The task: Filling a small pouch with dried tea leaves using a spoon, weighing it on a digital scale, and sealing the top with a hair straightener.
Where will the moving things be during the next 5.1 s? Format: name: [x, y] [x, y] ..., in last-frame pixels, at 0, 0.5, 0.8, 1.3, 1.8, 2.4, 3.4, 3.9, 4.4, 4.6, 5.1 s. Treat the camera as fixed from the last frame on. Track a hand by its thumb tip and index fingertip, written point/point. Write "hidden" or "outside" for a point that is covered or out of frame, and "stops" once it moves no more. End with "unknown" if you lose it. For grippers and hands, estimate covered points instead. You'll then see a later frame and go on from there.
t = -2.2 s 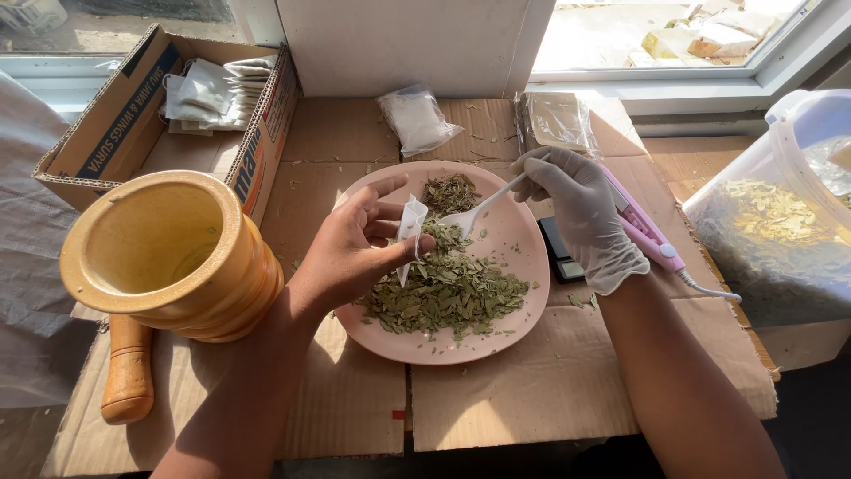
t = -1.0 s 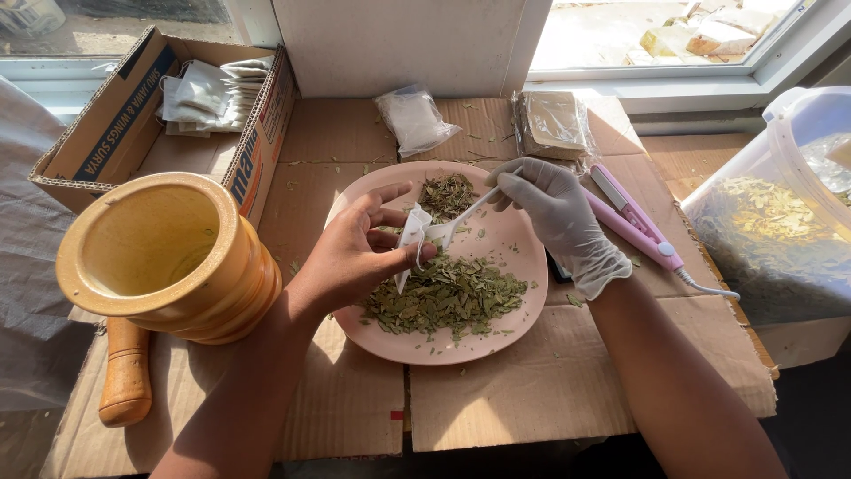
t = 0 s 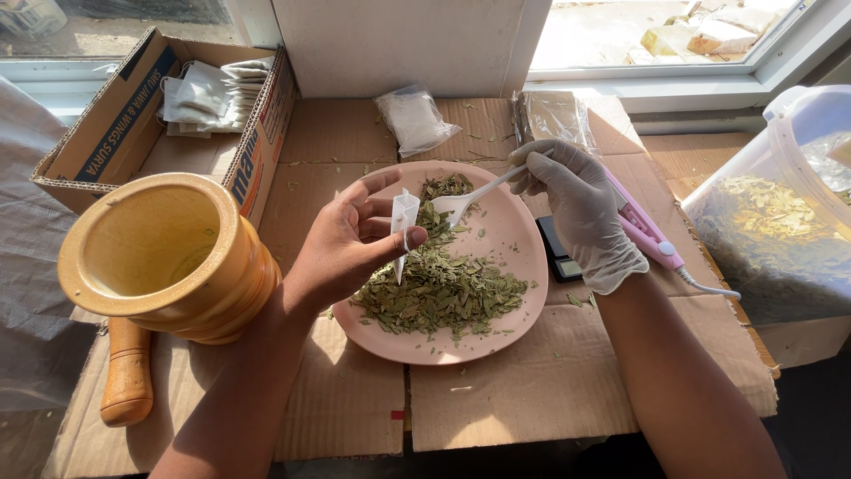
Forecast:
small white tea pouch: [403, 228] [397, 218] [394, 213] [394, 218] [408, 241] [399, 221] [392, 214] [392, 227] [399, 237] [398, 243] [404, 223]
white plastic spoon: [481, 192] [474, 188] [472, 187] [475, 214] [470, 217] [470, 210] [481, 192] [474, 189] [459, 204] [456, 204] [449, 203]
left hand: [428, 238]/[402, 176] [424, 230]/[396, 173] [419, 225]/[391, 170] [421, 228]/[394, 171] [430, 246]/[401, 189] [418, 228]/[391, 169] [420, 226]/[388, 168] [408, 245]/[396, 170] [428, 254]/[406, 178] [385, 219]/[386, 170] [386, 207]/[374, 158]
right hand: [530, 157]/[514, 156] [525, 157]/[509, 156] [525, 157]/[510, 154] [509, 174]/[498, 170] [499, 180]/[486, 179] [511, 170]/[498, 172] [534, 155]/[519, 156] [530, 156]/[512, 157] [502, 177]/[491, 170] [503, 177]/[490, 169] [486, 190]/[473, 181]

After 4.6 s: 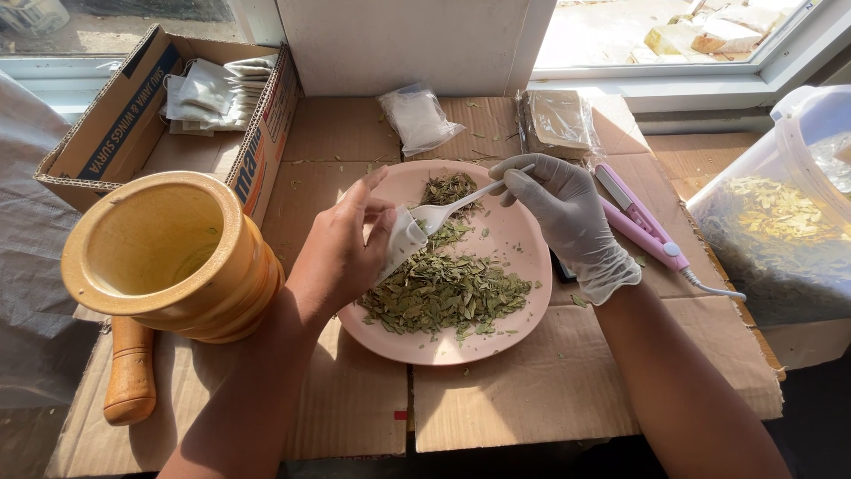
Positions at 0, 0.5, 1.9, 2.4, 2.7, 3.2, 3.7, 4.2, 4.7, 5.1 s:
small white tea pouch: [402, 242] [408, 222] [415, 197] [410, 189] [403, 212] [399, 217] [389, 211] [404, 241] [402, 232] [389, 219]
white plastic spoon: [460, 204] [453, 202] [467, 183] [477, 169] [465, 185] [469, 187] [459, 225] [491, 221] [468, 215] [476, 204]
left hand: [388, 218]/[389, 169] [390, 206]/[378, 157] [407, 233]/[388, 166] [386, 215]/[382, 163] [421, 246]/[391, 178] [414, 245]/[401, 186] [424, 233]/[392, 177] [434, 247]/[408, 199] [434, 236]/[408, 183] [426, 230]/[398, 174]
right hand: [507, 176]/[494, 168] [490, 189]/[478, 180] [522, 163]/[511, 153] [534, 146]/[519, 142] [512, 164]/[502, 156] [522, 163]/[511, 153] [496, 189]/[484, 188] [524, 179]/[513, 178] [506, 177]/[492, 177] [521, 166]/[508, 167]

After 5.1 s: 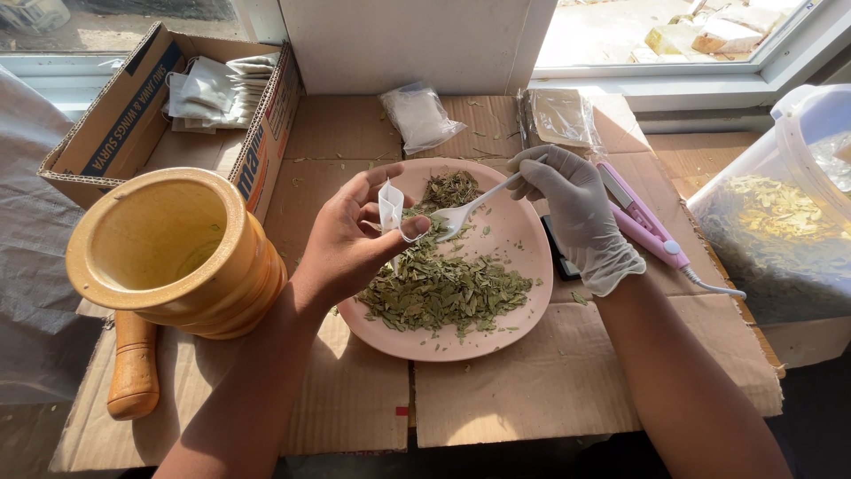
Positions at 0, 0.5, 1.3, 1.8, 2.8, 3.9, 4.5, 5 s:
small white tea pouch: [391, 217] [390, 226] [375, 211] [373, 209] [395, 229] [387, 230] [395, 231] [403, 228]
white plastic spoon: [477, 202] [492, 210] [463, 199] [461, 194] [472, 213] [484, 194] [456, 203] [449, 211]
left hand: [428, 227]/[400, 172] [416, 230]/[393, 193] [414, 211]/[389, 176] [407, 212]/[377, 173] [427, 236]/[406, 187] [409, 239]/[397, 174] [416, 246]/[404, 176] [435, 252]/[405, 174]
right hand: [522, 165]/[510, 166] [532, 166]/[518, 165] [512, 173]/[499, 164] [504, 173]/[488, 165] [511, 175]/[496, 176] [539, 157]/[521, 156] [511, 172]/[498, 167] [482, 189]/[474, 180]

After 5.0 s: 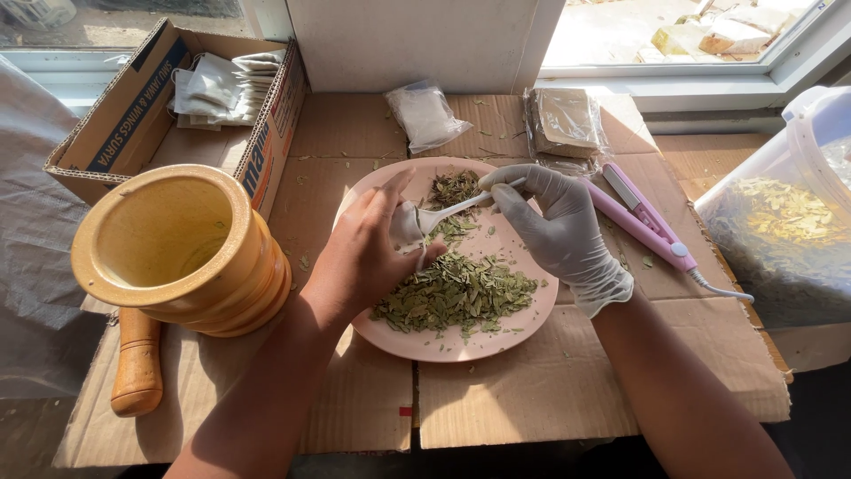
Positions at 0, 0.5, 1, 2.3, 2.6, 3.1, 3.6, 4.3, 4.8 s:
small white tea pouch: [407, 226] [407, 224] [409, 209] [442, 199] [453, 193] [459, 194] [469, 198] [458, 207] [460, 205]
white plastic spoon: [453, 209] [456, 197] [453, 193] [425, 264] stops
left hand: [439, 251]/[410, 172] [388, 199]/[373, 148] [396, 194]/[396, 155] [420, 202]/[416, 197] [435, 220]/[422, 201] [444, 227]/[432, 204] [444, 229]/[437, 204] [447, 242]/[445, 234] [451, 226]/[444, 228]
right hand: [487, 187]/[479, 178] [495, 179]/[482, 171] [497, 182]/[480, 177] [445, 219]/[448, 211] [452, 209]/[448, 201] [441, 223]/[439, 198] [439, 217]/[442, 193] [463, 197]/[466, 189] [451, 217]/[453, 201]

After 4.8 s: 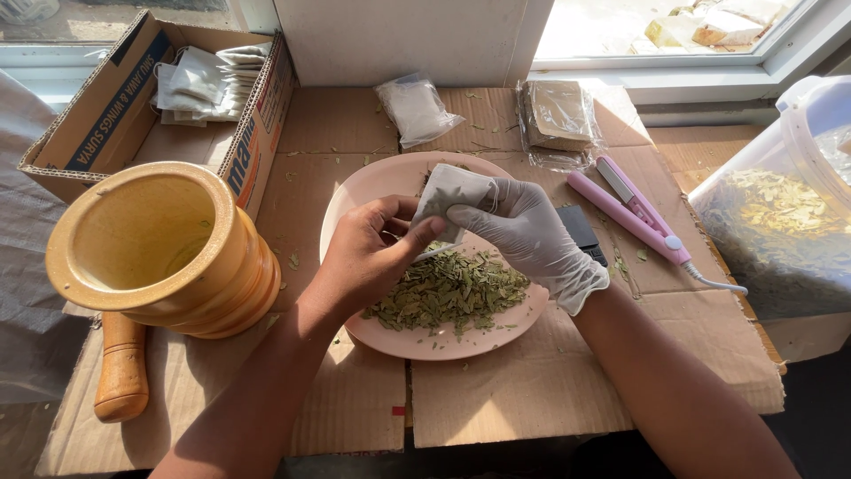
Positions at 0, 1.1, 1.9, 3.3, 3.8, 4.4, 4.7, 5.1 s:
small white tea pouch: [452, 201] [420, 180] [580, 146] [586, 184] [600, 180] [599, 182] [600, 183] [592, 194]
left hand: [442, 223]/[435, 225] [441, 221]/[426, 198] [575, 186]/[567, 136] [570, 219]/[541, 145] [585, 231]/[582, 205] [582, 229]/[584, 207] [582, 227]/[585, 208] [584, 233]/[586, 220]
right hand: [443, 214]/[445, 197] [439, 210]/[433, 191] [608, 177]/[606, 161] [608, 241]/[619, 184] [618, 222]/[615, 193] [619, 220]/[615, 192] [620, 219]/[617, 189] [617, 224]/[606, 203]

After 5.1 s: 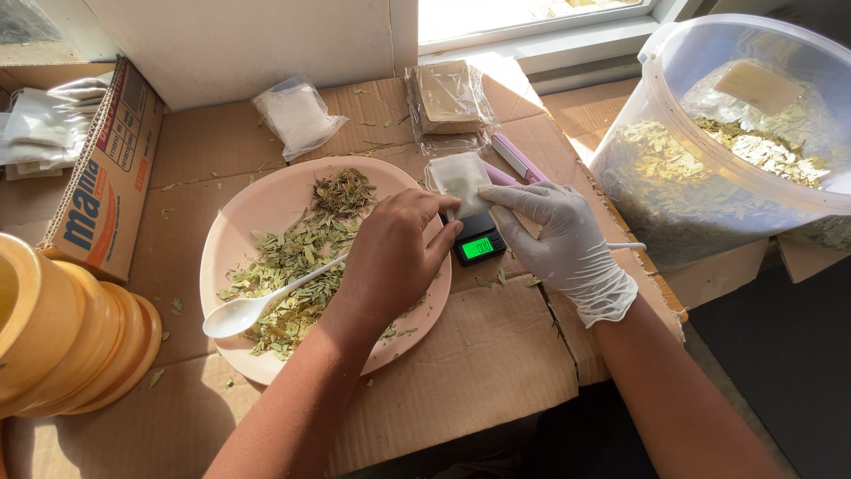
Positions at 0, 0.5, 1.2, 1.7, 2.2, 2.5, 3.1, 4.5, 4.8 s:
small white tea pouch: [460, 182] [460, 198] [464, 199] [464, 199] [464, 199] [464, 199] [462, 198] [371, 157] [246, 162]
left hand: [461, 224]/[463, 210] [463, 242]/[461, 233] [456, 231]/[462, 219] [456, 231]/[462, 219] [456, 232]/[462, 218] [457, 233]/[463, 219] [456, 233]/[464, 219] [377, 171]/[365, 174] [236, 178]/[214, 142]
right hand: [494, 208]/[479, 188] [484, 221]/[473, 200] [492, 208]/[467, 191] [494, 210]/[477, 197] [489, 208]/[471, 197] [491, 210]/[475, 199] [479, 227]/[463, 177] [407, 210]/[404, 157] [321, 255]/[315, 247]

